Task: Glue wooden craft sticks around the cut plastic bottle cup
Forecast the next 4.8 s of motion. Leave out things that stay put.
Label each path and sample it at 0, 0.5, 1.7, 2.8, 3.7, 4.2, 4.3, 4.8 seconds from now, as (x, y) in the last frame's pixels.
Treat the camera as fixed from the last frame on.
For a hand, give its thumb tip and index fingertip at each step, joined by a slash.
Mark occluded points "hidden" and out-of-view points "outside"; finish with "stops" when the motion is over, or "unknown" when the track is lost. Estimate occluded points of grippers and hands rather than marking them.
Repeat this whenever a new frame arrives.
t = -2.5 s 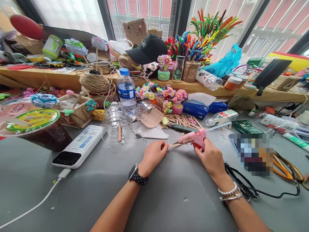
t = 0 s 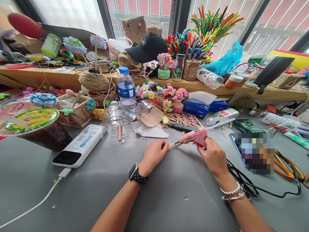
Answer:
right hand: (199, 143)/(200, 140) (199, 143)/(201, 141) (200, 142)/(202, 133) (202, 141)/(204, 140) (200, 142)/(206, 143) (200, 142)/(206, 143) (200, 142)/(205, 143) (201, 142)/(204, 141)

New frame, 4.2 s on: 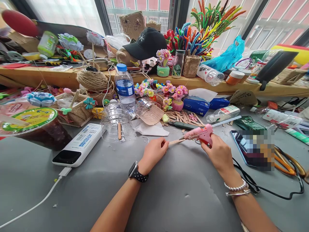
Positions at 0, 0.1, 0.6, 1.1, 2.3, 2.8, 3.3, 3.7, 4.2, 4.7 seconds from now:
right hand: (200, 140)/(206, 140) (200, 140)/(206, 140) (201, 140)/(204, 138) (203, 140)/(206, 139) (205, 139)/(208, 141) (205, 139)/(208, 141) (205, 138)/(208, 140) (207, 138)/(208, 139) stops

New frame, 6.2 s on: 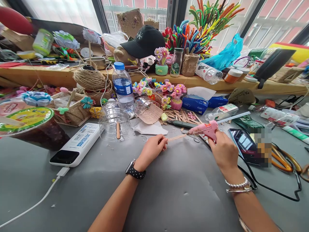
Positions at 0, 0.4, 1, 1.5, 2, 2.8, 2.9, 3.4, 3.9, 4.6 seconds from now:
pink hot glue gun: (207, 130) (205, 130) (194, 134) (193, 134) (192, 134) (192, 135) (192, 135) (194, 134) (199, 132) (206, 131)
right hand: (211, 137)/(213, 134) (202, 137)/(210, 137) (194, 141)/(198, 139) (195, 141)/(197, 137) (195, 141)/(196, 136) (196, 140)/(197, 136) (196, 140)/(197, 135) (197, 140)/(199, 135) (201, 139)/(204, 135) (207, 137)/(211, 136)

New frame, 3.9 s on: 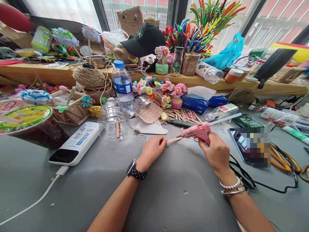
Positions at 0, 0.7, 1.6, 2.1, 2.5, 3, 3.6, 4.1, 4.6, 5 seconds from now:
pink hot glue gun: (199, 131) (206, 130) (206, 130) (206, 130) (206, 130) (205, 130) (206, 130) (218, 128) (222, 133) (219, 137)
wooden craft stick: (174, 140) (175, 139) (175, 138) (175, 139) (175, 139) (175, 139) (177, 136) (168, 120) (166, 118) (168, 121)
left hand: (167, 140)/(165, 147) (166, 140)/(165, 148) (167, 140)/(165, 148) (167, 140)/(165, 148) (167, 140)/(165, 147) (167, 140)/(165, 147) (168, 137)/(167, 145) (159, 126)/(160, 133) (158, 125)/(159, 132) (160, 127)/(161, 134)
right hand: (201, 138)/(204, 135) (207, 137)/(211, 135) (208, 137)/(210, 135) (208, 137)/(211, 135) (208, 137)/(210, 135) (208, 138)/(210, 135) (208, 138)/(211, 134) (214, 135)/(221, 136) (220, 139)/(225, 142) (225, 138)/(225, 141)

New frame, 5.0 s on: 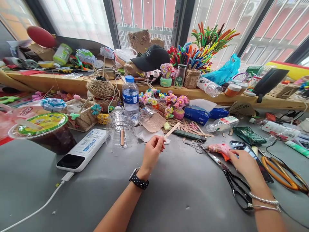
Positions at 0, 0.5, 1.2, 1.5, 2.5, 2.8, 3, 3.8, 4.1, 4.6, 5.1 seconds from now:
wooden craft stick: (171, 131) (173, 132) (170, 134) (169, 134) (169, 137) (169, 138) (167, 139) (165, 142) (165, 142) (166, 141) (172, 135)
left hand: (164, 137)/(164, 143) (166, 139)/(167, 146) (168, 141)/(167, 148) (169, 142)/(168, 149) (171, 142)/(170, 149) (166, 139)/(169, 145) (162, 136)/(165, 143) (162, 136)/(165, 139) (162, 135)/(165, 139) (163, 135)/(165, 139) (157, 133)/(162, 137)
right hand: (228, 150)/(228, 154) (171, 147)/(167, 143) (171, 148)/(168, 143) (171, 149)/(169, 144) (172, 148)/(171, 145) (173, 149)/(171, 145) (173, 150)/(171, 148) (172, 153)/(169, 150) (173, 152)/(170, 150) (172, 150)/(172, 149) (181, 144)/(180, 145)

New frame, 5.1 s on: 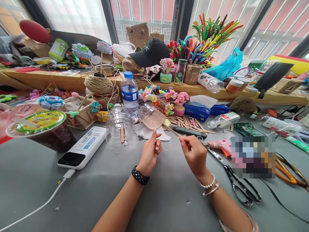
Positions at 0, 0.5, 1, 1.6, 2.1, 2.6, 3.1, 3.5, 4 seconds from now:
wooden craft stick: (173, 131) (180, 128) (183, 125) (194, 117) (198, 118) stops
cut plastic bottle cup with glued sticks: (152, 117) (152, 117) (154, 119) (172, 126) (183, 135) (181, 131) (182, 131) (185, 139) (186, 148)
left hand: (157, 130)/(162, 134) (153, 126)/(147, 125) (147, 128)/(150, 133) (158, 134)/(158, 143) (169, 140)/(166, 148) (167, 136)/(170, 141) (168, 130)/(171, 129) (175, 147)/(168, 130) (174, 141)/(178, 138)
right hand: (182, 141)/(180, 142) (188, 134)/(187, 137) (190, 133)/(188, 134) (203, 130)/(200, 130) (208, 129)/(204, 129) (207, 129)/(202, 130) (206, 128)/(202, 129) (206, 126)/(202, 128) (209, 127)/(205, 128)

